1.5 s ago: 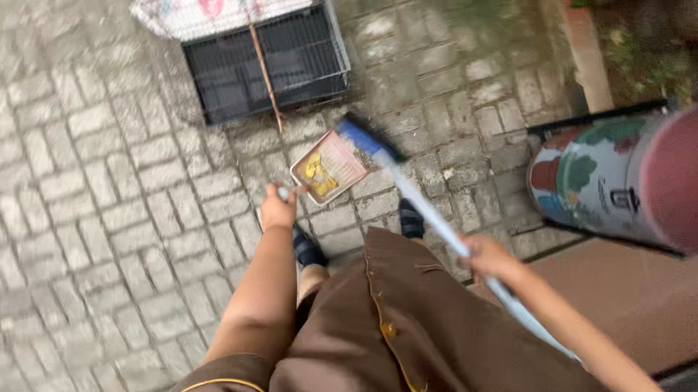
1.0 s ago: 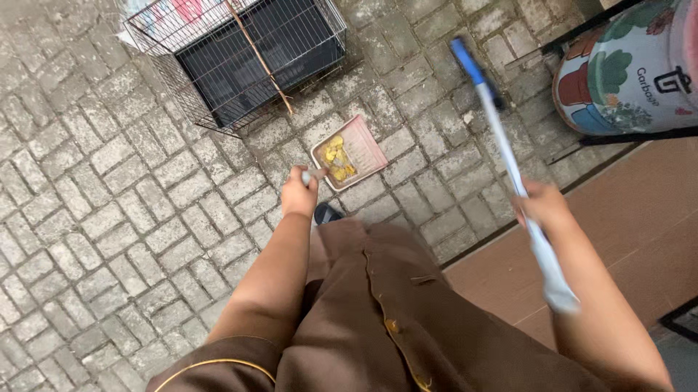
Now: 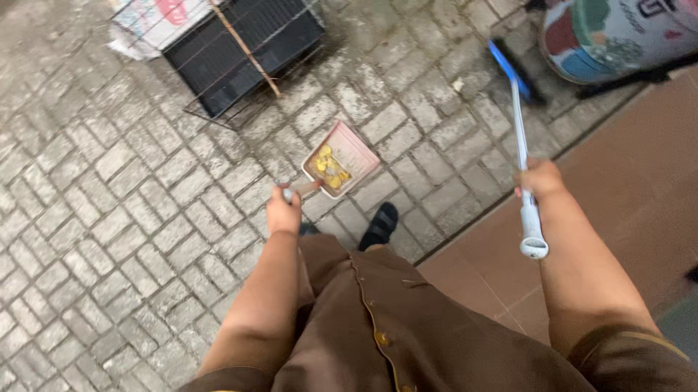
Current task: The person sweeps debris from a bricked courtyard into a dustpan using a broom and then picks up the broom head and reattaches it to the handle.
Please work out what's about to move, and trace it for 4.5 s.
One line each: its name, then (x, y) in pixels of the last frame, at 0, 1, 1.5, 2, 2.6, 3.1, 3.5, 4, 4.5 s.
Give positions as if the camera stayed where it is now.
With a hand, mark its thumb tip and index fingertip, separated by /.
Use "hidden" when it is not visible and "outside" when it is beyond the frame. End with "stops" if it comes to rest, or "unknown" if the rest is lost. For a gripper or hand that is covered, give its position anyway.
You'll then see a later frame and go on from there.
blue broom with pale handle: (520, 125) (365, 149) (328, 189) (272, 235) (410, 226) (502, 192) (530, 163) (524, 93) (520, 79)
pink long-handled dustpan: (340, 161) (261, 195) (230, 207) (221, 212) (332, 181) (425, 186) (438, 184) (452, 166) (444, 174)
left hand: (295, 192)/(285, 186) (226, 229)/(214, 224) (193, 247)/(184, 243) (187, 246)/(179, 243) (280, 209)/(272, 201) (406, 194)/(390, 183) (425, 203)/(411, 198) (460, 104)/(457, 106) (468, 83)/(462, 82)
right hand: (516, 175)/(516, 166) (377, 203)/(379, 193) (372, 260)/(370, 231) (322, 294)/(314, 262) (419, 305)/(427, 283) (490, 233)/(483, 234) (504, 190)/(492, 187) (477, 142)/(459, 148) (401, 204)/(398, 201)

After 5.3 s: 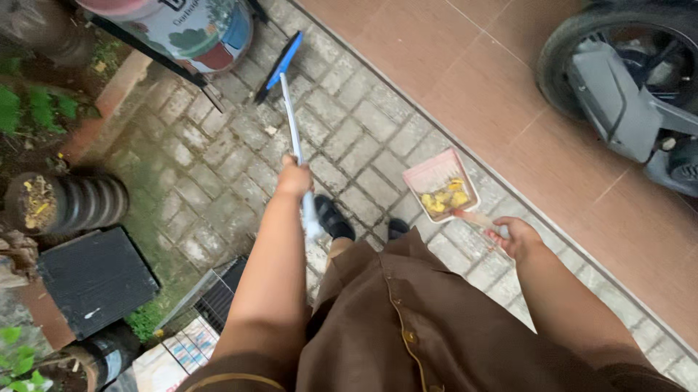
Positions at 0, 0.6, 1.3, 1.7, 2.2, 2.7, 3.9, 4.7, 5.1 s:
blue broom with pale handle: (291, 114) (432, 278) (486, 329) (471, 377) outside outside outside outside (594, 331)
pink long-handled dustpan: (442, 186) (474, 213) (535, 292) (551, 322) (524, 347) (520, 362) (632, 380) (650, 391) (666, 383)
left hand: (307, 166)/(297, 160) (395, 334)/(388, 308) (467, 391)/(460, 379) outside outside outside outside outside (575, 385)/(551, 366)
right hand: (494, 218)/(498, 221) (537, 230)/(536, 232) (610, 320)/(602, 318) (627, 355)/(615, 345) (586, 344)/(581, 342) (587, 366)/(578, 356) outside outside outside

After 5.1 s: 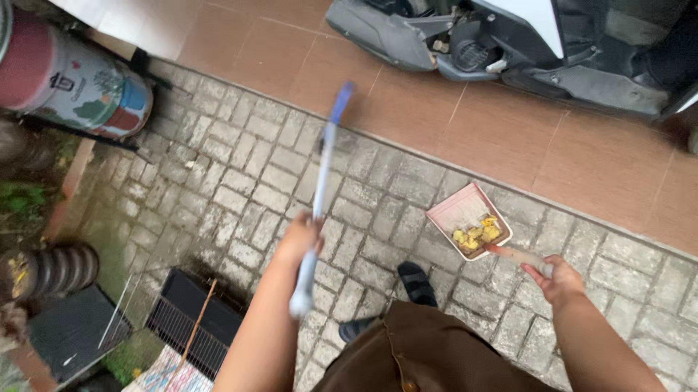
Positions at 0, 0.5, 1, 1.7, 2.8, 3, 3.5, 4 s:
blue broom with pale handle: (324, 174) (412, 198) (337, 196) (208, 75) (260, 244) (314, 301) (241, 370) outside
pink long-handled dustpan: (470, 222) (477, 216) (450, 213) (332, 154) (367, 217) (375, 230) (374, 284) (411, 333)
left hand: (321, 220)/(315, 218) (385, 259)/(379, 245) (305, 269)/(305, 259) (219, 106)/(218, 104) (275, 287)/(267, 279) (304, 360)/(299, 349) outside outside
right hand: (546, 258)/(542, 259) (548, 235)/(545, 235) (516, 245)/(517, 243) (380, 166)/(386, 171) (423, 213)/(423, 214) (417, 220)/(421, 220) (454, 303)/(452, 298) (473, 337)/(471, 334)

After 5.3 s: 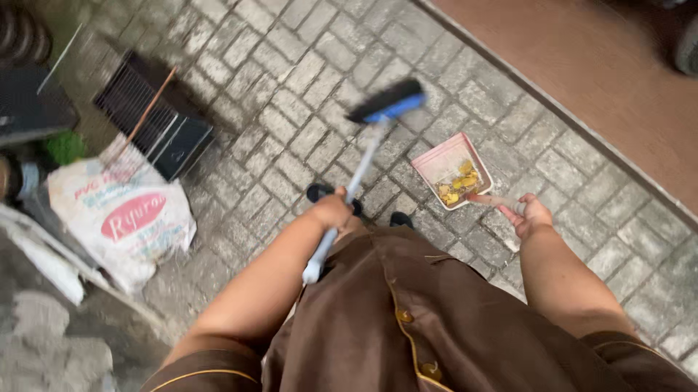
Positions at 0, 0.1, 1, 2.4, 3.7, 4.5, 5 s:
blue broom with pale handle: (365, 161) (373, 184) (295, 261) (259, 218) outside outside outside
pink long-handled dustpan: (452, 172) (452, 171) (358, 191) (373, 255) (331, 328) (281, 358) (289, 352)
left hand: (353, 206)/(344, 197) (350, 229)/(343, 221) (284, 307)/(294, 302) (268, 255)/(270, 253) outside outside outside
right hand: (522, 196)/(517, 199) (522, 192)/(520, 195) (409, 170)/(407, 176) (449, 278)/(444, 278) (379, 318)/(382, 316) (312, 340)/(318, 339) (335, 343)/(338, 342)

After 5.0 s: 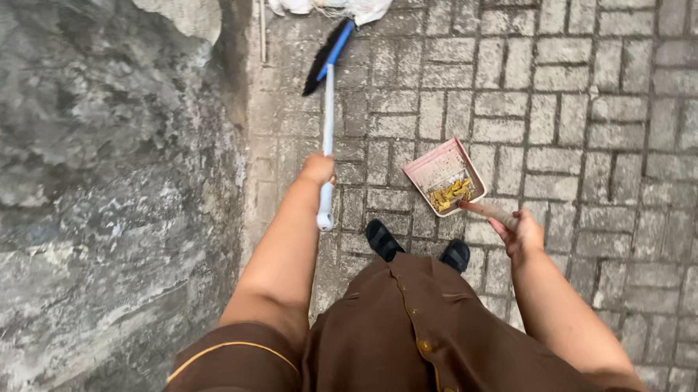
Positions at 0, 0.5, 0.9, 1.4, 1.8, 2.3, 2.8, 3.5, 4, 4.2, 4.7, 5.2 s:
blue broom with pale handle: (328, 111) (393, 191) (404, 116) (497, 258) (529, 202) (588, 344) (601, 328) outside outside outside outside outside
pink long-handled dustpan: (445, 179) (457, 184) (486, 222) (517, 252) (559, 318) (588, 346) (606, 374) outside outside outside outside outside
left hand: (332, 155)/(333, 158) (330, 233)/(337, 228) (390, 160)/(386, 165) (426, 283)/(428, 276) (492, 239)/(484, 235) (521, 351)/(511, 340) (542, 346)/(540, 325) (682, 266)/(668, 261) outside outside outside outside
right hand: (519, 209)/(511, 212) (524, 219)/(516, 220) (561, 284)/(551, 283) (580, 326)/(568, 321) outside outside outside outside outside outside outside outside

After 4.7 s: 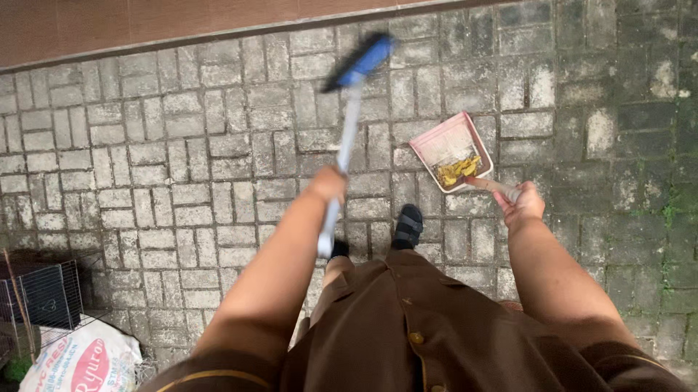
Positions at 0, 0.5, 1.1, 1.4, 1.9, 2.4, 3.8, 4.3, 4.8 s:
blue broom with pale handle: (349, 125) (351, 146) (375, 211) (237, 195) (262, 228) (218, 214) (562, 188) (553, 175) outside
pink long-handled dustpan: (452, 152) (471, 166) (466, 178) (418, 166) (338, 184) (345, 168) (387, 162) (388, 149) (537, 53)
left hand: (346, 177)/(344, 182) (331, 207)/(328, 201) (339, 264)/(343, 254) (253, 243)/(248, 237) (260, 272)/(259, 266) (199, 289)/(202, 282) (375, 213)/(371, 206) (390, 176)/(378, 182) (478, 112)/(471, 100)
right hand: (521, 181)/(516, 184) (552, 204)/(546, 207) (540, 204)/(538, 209) (495, 193)/(506, 195) (391, 171)/(394, 174) (402, 191)/(397, 196) (554, 221)/(542, 217) (531, 220)/(532, 218) outside/(691, 215)

